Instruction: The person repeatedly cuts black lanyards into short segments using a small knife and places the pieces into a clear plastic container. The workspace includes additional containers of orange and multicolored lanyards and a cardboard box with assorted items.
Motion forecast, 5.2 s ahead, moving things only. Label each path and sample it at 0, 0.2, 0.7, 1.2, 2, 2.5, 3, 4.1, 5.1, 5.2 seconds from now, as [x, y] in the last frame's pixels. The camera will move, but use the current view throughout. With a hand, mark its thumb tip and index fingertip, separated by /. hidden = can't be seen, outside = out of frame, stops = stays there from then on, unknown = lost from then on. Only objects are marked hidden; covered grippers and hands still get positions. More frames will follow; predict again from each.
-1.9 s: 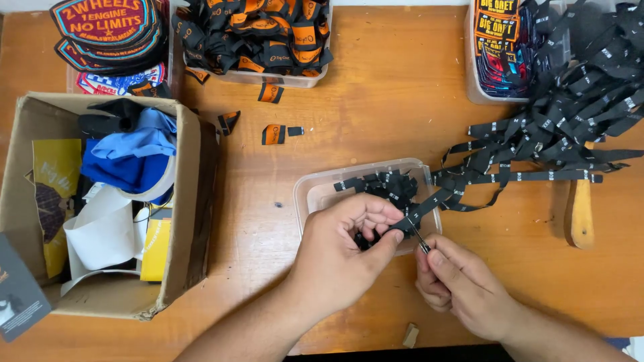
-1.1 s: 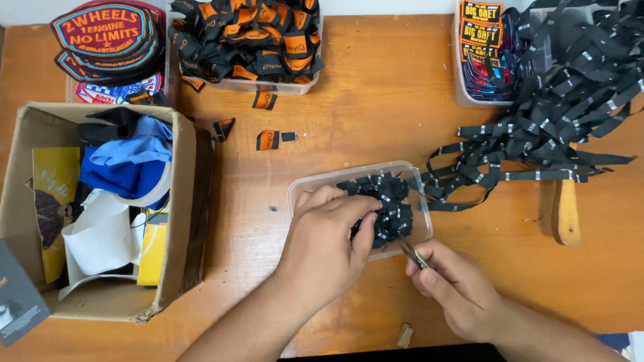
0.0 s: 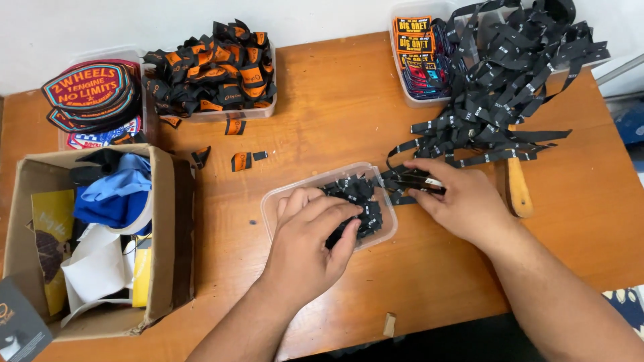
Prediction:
small black thread snips: [423, 182] [430, 180] [467, 187] [450, 204] [407, 247] [467, 166] [490, 143] [454, 176] [539, 183] [478, 211]
black printed label ribbon: [404, 193] [408, 193] [433, 184] [424, 201] [391, 237] [385, 226] [353, 235] [346, 214] [375, 204] [380, 210]
left hand: [358, 221]/[361, 212] [358, 223]/[359, 214] [357, 227]/[361, 217] [362, 231]/[365, 216] [378, 245]/[385, 236] [359, 249]/[366, 234] [316, 259]/[327, 252] [304, 230]/[313, 236] [335, 234]/[342, 241] [344, 239]/[348, 243]
right hand: [414, 193]/[407, 165] [429, 183]/[419, 169] [444, 182]/[440, 169] [424, 201]/[424, 192] [391, 237]/[391, 230] [463, 168]/[453, 149] [484, 149]/[483, 134] [440, 180]/[435, 169] [464, 186]/[500, 194] [414, 227]/[447, 224]

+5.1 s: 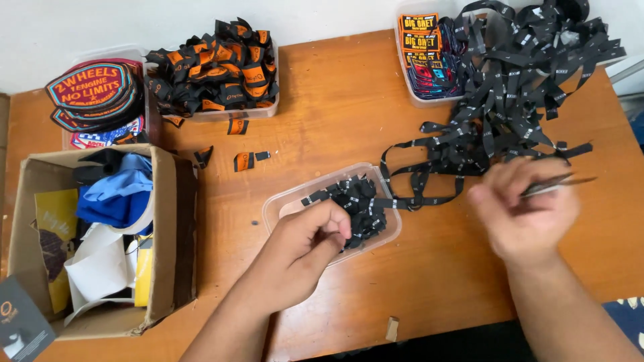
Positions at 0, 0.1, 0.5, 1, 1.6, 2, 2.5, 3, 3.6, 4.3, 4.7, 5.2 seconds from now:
small black thread snips: [551, 185] [487, 213] [409, 218] [403, 199] [395, 195] [428, 196] [427, 201] [431, 177] [396, 219] [392, 229] [388, 227] [387, 229]
black printed label ribbon: [380, 204] [385, 211] [361, 243] [373, 239] [378, 240] [378, 229] [394, 239] [370, 217] [353, 223] stops
left hand: [339, 234]/[346, 241] [349, 240]/[352, 244] [353, 247]/[348, 241] [373, 244]/[359, 220] [372, 252]/[390, 245] [363, 234]/[357, 225] [383, 265]/[388, 252] [367, 243]/[379, 234] [347, 232]/[356, 212] [350, 237]/[361, 217] stops
right hand: [473, 187]/[511, 196] [420, 228]/[455, 225] [371, 240]/[402, 232] [380, 226]/[393, 221] [380, 225]/[398, 221] [405, 227]/[428, 214] [409, 224]/[420, 220] [427, 183]/[419, 185] [408, 228]/[381, 218] [404, 235]/[386, 235] [398, 230]/[396, 247] [400, 230]/[387, 250]

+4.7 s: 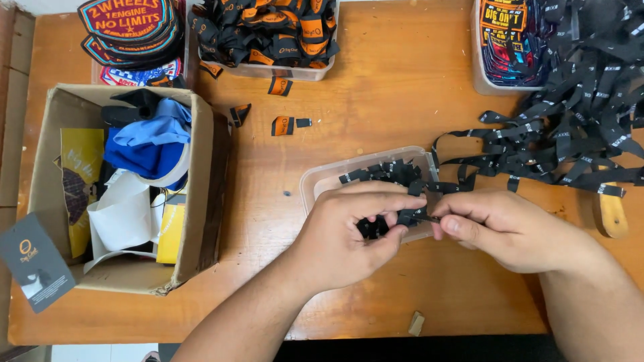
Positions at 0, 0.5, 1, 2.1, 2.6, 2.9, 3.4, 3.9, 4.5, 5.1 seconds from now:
small black thread snips: [433, 218] [435, 220] [436, 221] [438, 223] [437, 223] [436, 224] [499, 192] [500, 199] [491, 196] [451, 211]
black printed label ribbon: [411, 215] [408, 214] [410, 219] [413, 222] [413, 222] [414, 223] [429, 213] [433, 211] [426, 216] [416, 206]
clear plastic tub of cut black labels: [371, 197] [370, 196] [382, 205] stops
left hand: [402, 225]/[423, 204] [399, 225]/[422, 202] [406, 230]/[426, 204] [407, 233]/[428, 205] [410, 236]/[428, 206] [408, 237]/[430, 205] [409, 219]/[424, 222] [406, 239]/[427, 224] [417, 236]/[427, 207] [408, 224]/[414, 191]
right hand: [446, 223]/[437, 240] [452, 223]/[429, 242] [450, 224]/[442, 243] [450, 225]/[446, 245] [450, 226]/[446, 246] [450, 227]/[451, 247] [436, 232]/[485, 197] [448, 203]/[493, 207] [450, 210]/[481, 202] [466, 212]/[451, 234]

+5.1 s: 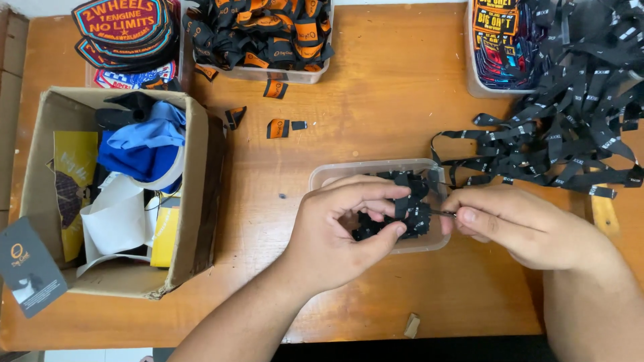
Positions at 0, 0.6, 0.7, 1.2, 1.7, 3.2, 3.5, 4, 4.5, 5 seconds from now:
small black thread snips: [446, 213] [440, 224] [438, 225] [435, 221] [432, 221] [443, 214] [439, 219] [442, 215] [439, 216] [434, 220]
left hand: [403, 226]/[408, 193] [403, 228]/[416, 206] [402, 229]/[416, 207] [401, 229]/[413, 203] [403, 230]/[413, 204] [397, 221]/[416, 203] [409, 226]/[420, 204] [399, 213]/[408, 186] [401, 221]/[414, 195] [397, 222]/[413, 201]
right hand: [460, 213]/[446, 236] [453, 226]/[433, 240] [451, 227]/[434, 243] [449, 226]/[439, 242] [447, 225]/[438, 242] [457, 212]/[453, 241] [452, 219]/[448, 246] [454, 215]/[449, 242] [451, 218]/[445, 241] [447, 221]/[439, 242]

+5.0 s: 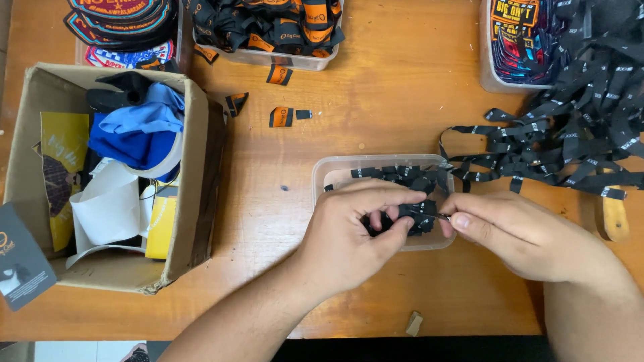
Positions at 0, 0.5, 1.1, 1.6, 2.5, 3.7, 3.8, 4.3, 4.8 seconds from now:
small black thread snips: [443, 217] [447, 217] [446, 219] [445, 219] [460, 203] [452, 214] [451, 217] [448, 227] [447, 222]
black printed label ribbon: [414, 211] [417, 214] [419, 216] [420, 216] [427, 196] [425, 217] [423, 223] [423, 223] [423, 213]
left hand: [407, 219]/[425, 198] [414, 225]/[430, 197] [415, 227]/[434, 197] [414, 228]/[435, 196] [411, 206]/[423, 204] [413, 236]/[438, 194] [413, 241]/[443, 212] [430, 237]/[441, 213] [421, 226]/[435, 195]
right hand: [456, 219]/[446, 240] [459, 219]/[451, 242] [460, 223]/[449, 243] [460, 222]/[451, 241] [474, 204]/[474, 233] [465, 214]/[465, 245] [463, 217]/[465, 246] [461, 227]/[465, 251] [461, 223]/[459, 248]

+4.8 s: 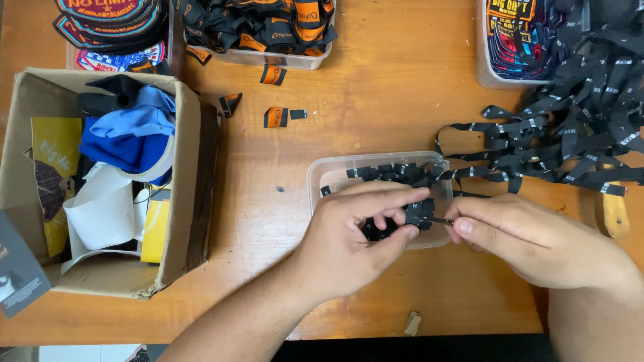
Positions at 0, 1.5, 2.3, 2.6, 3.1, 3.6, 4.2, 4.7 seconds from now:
left hand: [416, 225]/[429, 194] [410, 227]/[430, 192] [406, 215]/[428, 192] [407, 220]/[428, 186] [410, 228]/[429, 186] stops
right hand: [457, 221]/[456, 247] [450, 227]/[440, 237] [463, 215]/[475, 245] [464, 217]/[474, 245] [459, 219]/[467, 244] stops

